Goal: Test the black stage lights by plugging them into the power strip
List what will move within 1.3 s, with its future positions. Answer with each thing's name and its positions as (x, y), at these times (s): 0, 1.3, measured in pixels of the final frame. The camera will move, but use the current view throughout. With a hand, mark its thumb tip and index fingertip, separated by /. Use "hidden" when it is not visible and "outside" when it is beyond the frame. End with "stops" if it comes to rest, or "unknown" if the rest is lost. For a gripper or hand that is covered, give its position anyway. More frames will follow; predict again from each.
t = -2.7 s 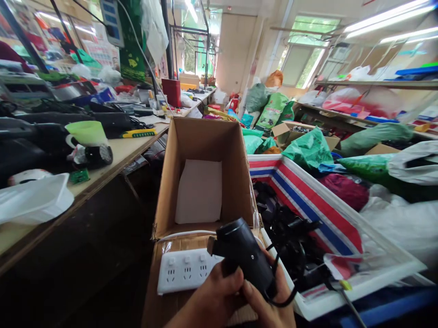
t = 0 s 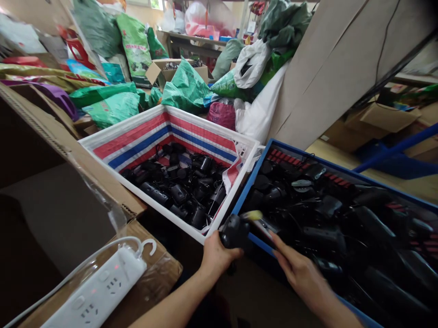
small yellow-tipped mallet: (262, 227) (228, 208)
right hand: (292, 251)/(284, 229) (241, 220)/(240, 216)

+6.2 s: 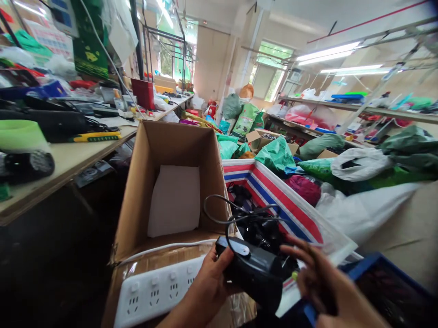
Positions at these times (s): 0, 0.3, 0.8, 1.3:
black stage light with cord: (250, 271) (236, 277) (237, 261) (201, 249)
left hand: (233, 247)/(237, 244) (224, 259)/(224, 258) (219, 275)/(215, 262) (184, 258)/(179, 253)
right hand: (299, 318)/(284, 237) (245, 296)/(253, 257) (234, 277)/(252, 246) (273, 242)/(268, 256)

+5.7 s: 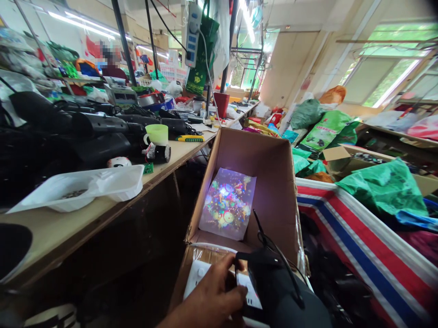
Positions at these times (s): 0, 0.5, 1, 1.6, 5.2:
black stage light with cord: (284, 293) (273, 286) (270, 293) outside hidden
left hand: (248, 291)/(245, 274) (250, 293)/(248, 274) (242, 324)/(252, 306) outside/(203, 311) outside/(276, 255)

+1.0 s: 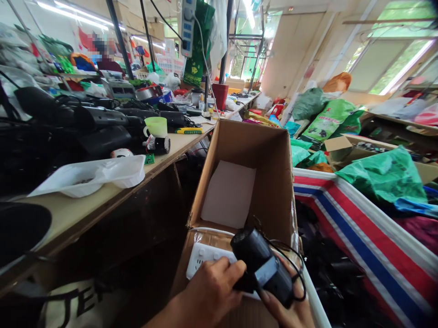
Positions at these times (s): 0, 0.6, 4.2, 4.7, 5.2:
black stage light with cord: (264, 266) (220, 312) hidden hidden hidden
black stage light with cord: hidden hidden hidden (262, 267) (283, 296)
left hand: (238, 290)/(247, 277) outside/(202, 275) (303, 295)/(272, 236) (245, 231)/(243, 222) (253, 267)/(241, 233)
right hand: (268, 287)/(278, 259) outside/(225, 272) unknown

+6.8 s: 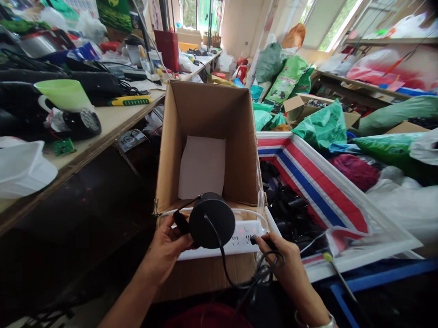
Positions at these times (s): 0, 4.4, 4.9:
black stage light with cord: (211, 221) (243, 228) (231, 221)
left hand: (199, 232)/(188, 218) (213, 258)/(208, 224) (209, 244)/(204, 222)

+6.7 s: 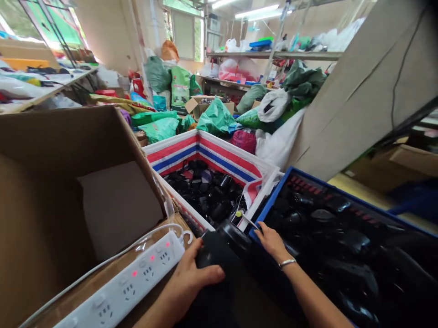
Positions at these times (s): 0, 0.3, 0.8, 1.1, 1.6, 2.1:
black stage light with cord: hidden (256, 247) (259, 244) (259, 244) (252, 241) (235, 247)
small yellow-tipped mallet: (249, 220) (277, 221) (283, 238) (342, 228) (301, 233) (251, 224)
right hand: (256, 229)/(256, 224) (285, 237)/(279, 229) (297, 256)/(289, 241) (319, 251)/(318, 232) (306, 252)/(305, 241) (261, 234)/(257, 231)

